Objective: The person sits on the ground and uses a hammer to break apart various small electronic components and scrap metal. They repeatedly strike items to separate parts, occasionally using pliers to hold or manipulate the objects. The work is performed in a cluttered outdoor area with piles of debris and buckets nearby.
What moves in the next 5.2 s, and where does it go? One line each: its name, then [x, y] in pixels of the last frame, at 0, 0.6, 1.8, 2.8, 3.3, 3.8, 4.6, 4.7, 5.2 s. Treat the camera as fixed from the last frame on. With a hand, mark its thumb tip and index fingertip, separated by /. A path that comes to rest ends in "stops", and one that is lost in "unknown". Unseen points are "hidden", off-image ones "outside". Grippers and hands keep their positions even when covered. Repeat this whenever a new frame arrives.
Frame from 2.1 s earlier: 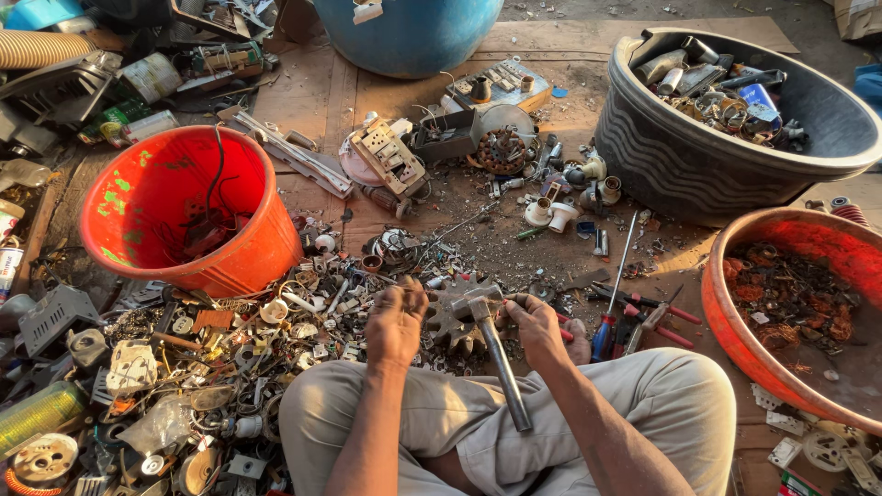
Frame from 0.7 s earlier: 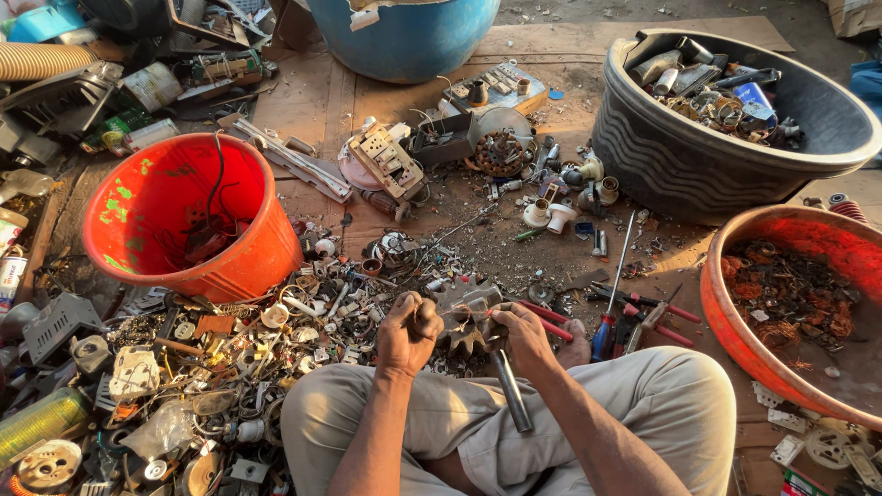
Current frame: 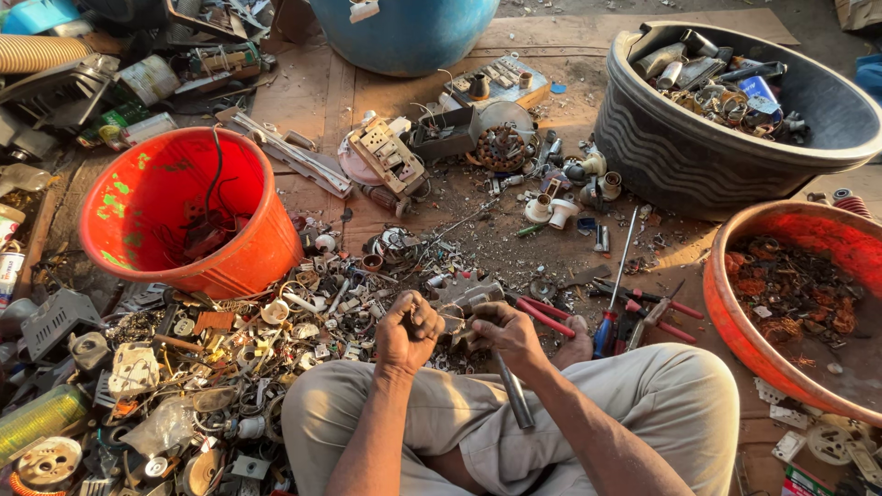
small dark wire-wound coil: [416, 321] [434, 317] [463, 334] [458, 321] [460, 321] [464, 327] [446, 313] stops
thin copper wire: [456, 322] [470, 323] hidden [487, 314] [474, 319] [479, 318] [496, 309] [523, 305] [501, 302]
left hand: [409, 294]/[415, 305] [435, 314]/[438, 307] [471, 324]/[478, 332] [462, 317]/[468, 313] [462, 316]/[468, 313] [474, 326]/[478, 324] [452, 308]/[456, 306] [449, 307]/[452, 306] [445, 309]/[447, 297]
right hand: [476, 322]/[471, 311] [485, 324]/[485, 306] [483, 333]/[481, 325] [500, 311]/[501, 308] [479, 319]/[475, 313] [482, 322]/[478, 326] [512, 298]/[507, 299] [540, 285]/[534, 286] [504, 302]/[501, 301]

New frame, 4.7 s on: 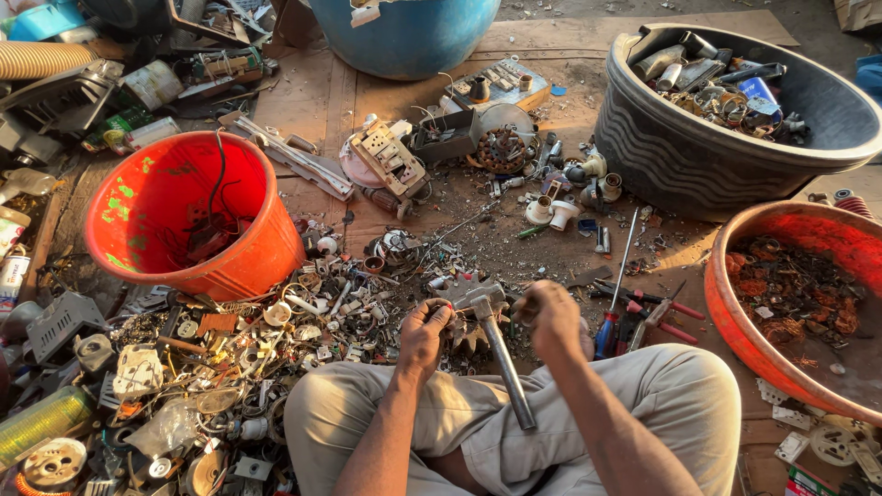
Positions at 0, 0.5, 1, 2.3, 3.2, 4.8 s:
small dark wire-wound coil: [437, 311] [438, 315] [460, 323] [445, 318] [478, 329] hidden
thin copper wire: [521, 306] [499, 302] [475, 317] [495, 312] [482, 332] hidden
left hand: [448, 308]/[451, 307] [444, 310]/[445, 298] [468, 321]/[475, 314] [449, 308]/[456, 308] [481, 339]/[483, 325] [423, 309]/[441, 296]
right hand: [538, 285]/[532, 286] [502, 302]/[499, 302] [479, 316]/[474, 320] [502, 304]/[498, 309] [486, 316]/[472, 315] [468, 376]/[457, 323]

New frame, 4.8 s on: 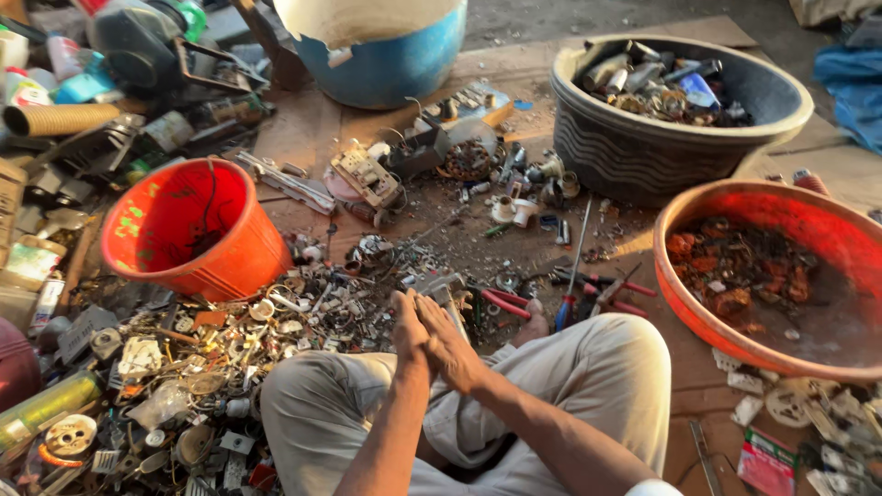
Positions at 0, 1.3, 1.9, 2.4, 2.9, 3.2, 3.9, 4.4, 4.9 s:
long screwdriver with blue and red handle: [572, 276] [572, 276] [572, 276] [572, 276] [572, 276] [572, 276] [572, 276] [572, 276] [571, 296]
left hand: [391, 297]/[413, 289] [418, 291]/[414, 276] [402, 281]/[402, 282] [404, 283]/[408, 290] [421, 301]/[415, 299] [422, 303]/[417, 302] stops
right hand: [421, 347]/[415, 305] [618, 269]/[612, 278] [575, 227]/[578, 216] [549, 240]/[549, 234] [555, 214]/[561, 209] [628, 233]/[642, 217] [562, 220]/[571, 210] [599, 221]/[607, 212] [590, 230]/[596, 223]

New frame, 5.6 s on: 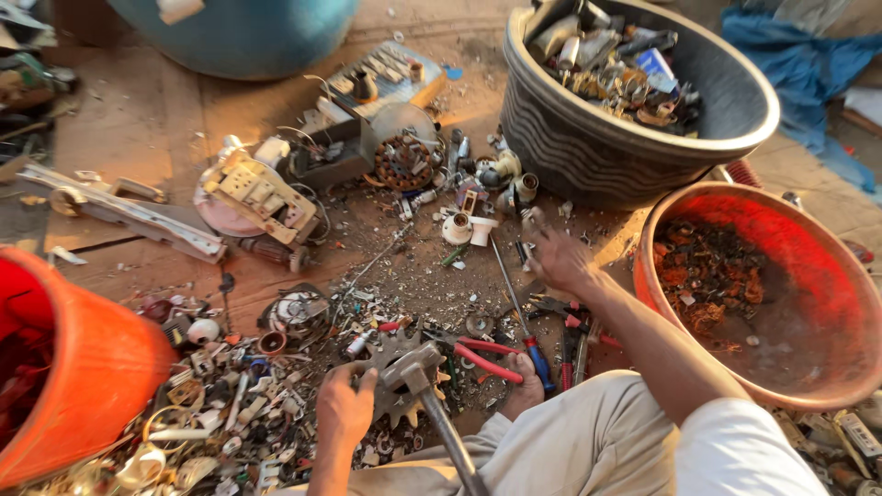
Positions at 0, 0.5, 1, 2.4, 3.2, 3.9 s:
round cream and metal bulb holder: [509, 198] [509, 198] [509, 198] [509, 198] [451, 309] [364, 369]
left hand: [371, 372]/[360, 368] [390, 377]/[404, 369] [336, 377]/[338, 364] [337, 356]/[351, 348] [376, 365]/[376, 342] [368, 391]/[359, 382]
right hand: [531, 261]/[531, 222] [443, 440]/[409, 402] [437, 423]/[446, 388] [494, 258]/[497, 251] [469, 305]/[456, 296] [431, 385]/[429, 400]

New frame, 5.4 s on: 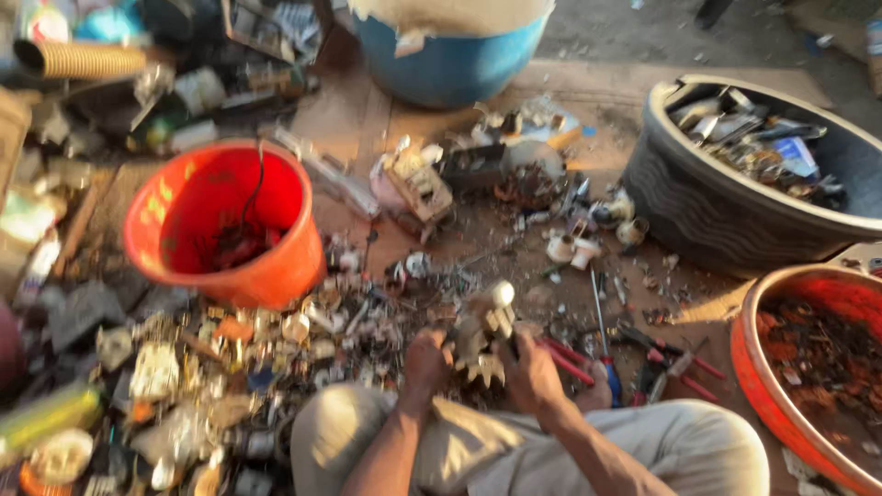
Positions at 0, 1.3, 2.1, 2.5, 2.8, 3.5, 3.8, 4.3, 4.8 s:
metal hammer: [510, 338] [514, 407] stops
round cream and metal bulb holder: [456, 338] [512, 343] [488, 380] [478, 394] [477, 391] [476, 384] [479, 384] hidden hidden
left hand: [451, 342]/[445, 335] [366, 342]/[380, 335] [485, 394]/[476, 347] [474, 411]/[471, 370] [369, 377]/[377, 361] [458, 394]/[460, 378] [460, 390]/[460, 386] [471, 459]/[469, 460] [470, 409]/[473, 421]
right hand: [496, 343]/[507, 332] [488, 357]/[500, 333] [493, 392]/[479, 371] [483, 392]/[472, 382] [541, 358]/[540, 346] [485, 383]/[471, 361] [484, 389]/[472, 358] [507, 465]/[505, 451] [515, 422]/[510, 385]

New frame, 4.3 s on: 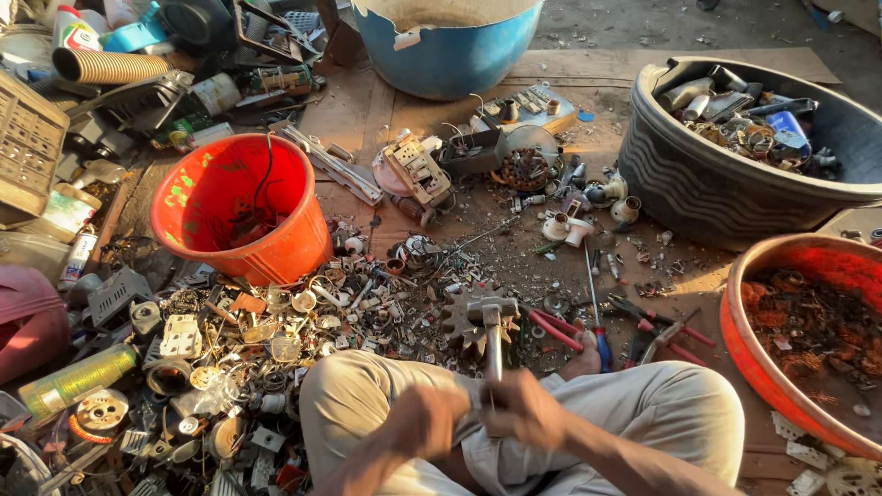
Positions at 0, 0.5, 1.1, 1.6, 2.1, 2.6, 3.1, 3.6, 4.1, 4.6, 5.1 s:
metal hammer: [495, 358] [495, 358] [494, 349] [476, 327] [482, 325] [485, 324] [492, 327] [493, 345] stops
round cream and metal bulb holder: hidden hidden [443, 316] [454, 319] [455, 317] [456, 323] [454, 318] [480, 325] hidden hidden hidden
left hand: [456, 417]/[454, 419] [459, 376]/[462, 387] [444, 314]/[442, 314] [450, 324]/[445, 325] [449, 325]/[443, 325] [444, 323]/[439, 323] [442, 324]/[439, 325] [471, 334]/[470, 337] [482, 404]/[469, 409] [428, 340]/[429, 339] [287, 246]/[287, 228]
right hand: [489, 422]/[488, 411] [500, 388]/[497, 355] [492, 338]/[491, 348] [476, 333]/[486, 324] [481, 325]/[488, 329] [486, 325]/[492, 332] [493, 324]/[498, 339] [482, 341]/[482, 319] [497, 431]/[508, 431] [561, 409]/[556, 407] [507, 375]/[500, 379]

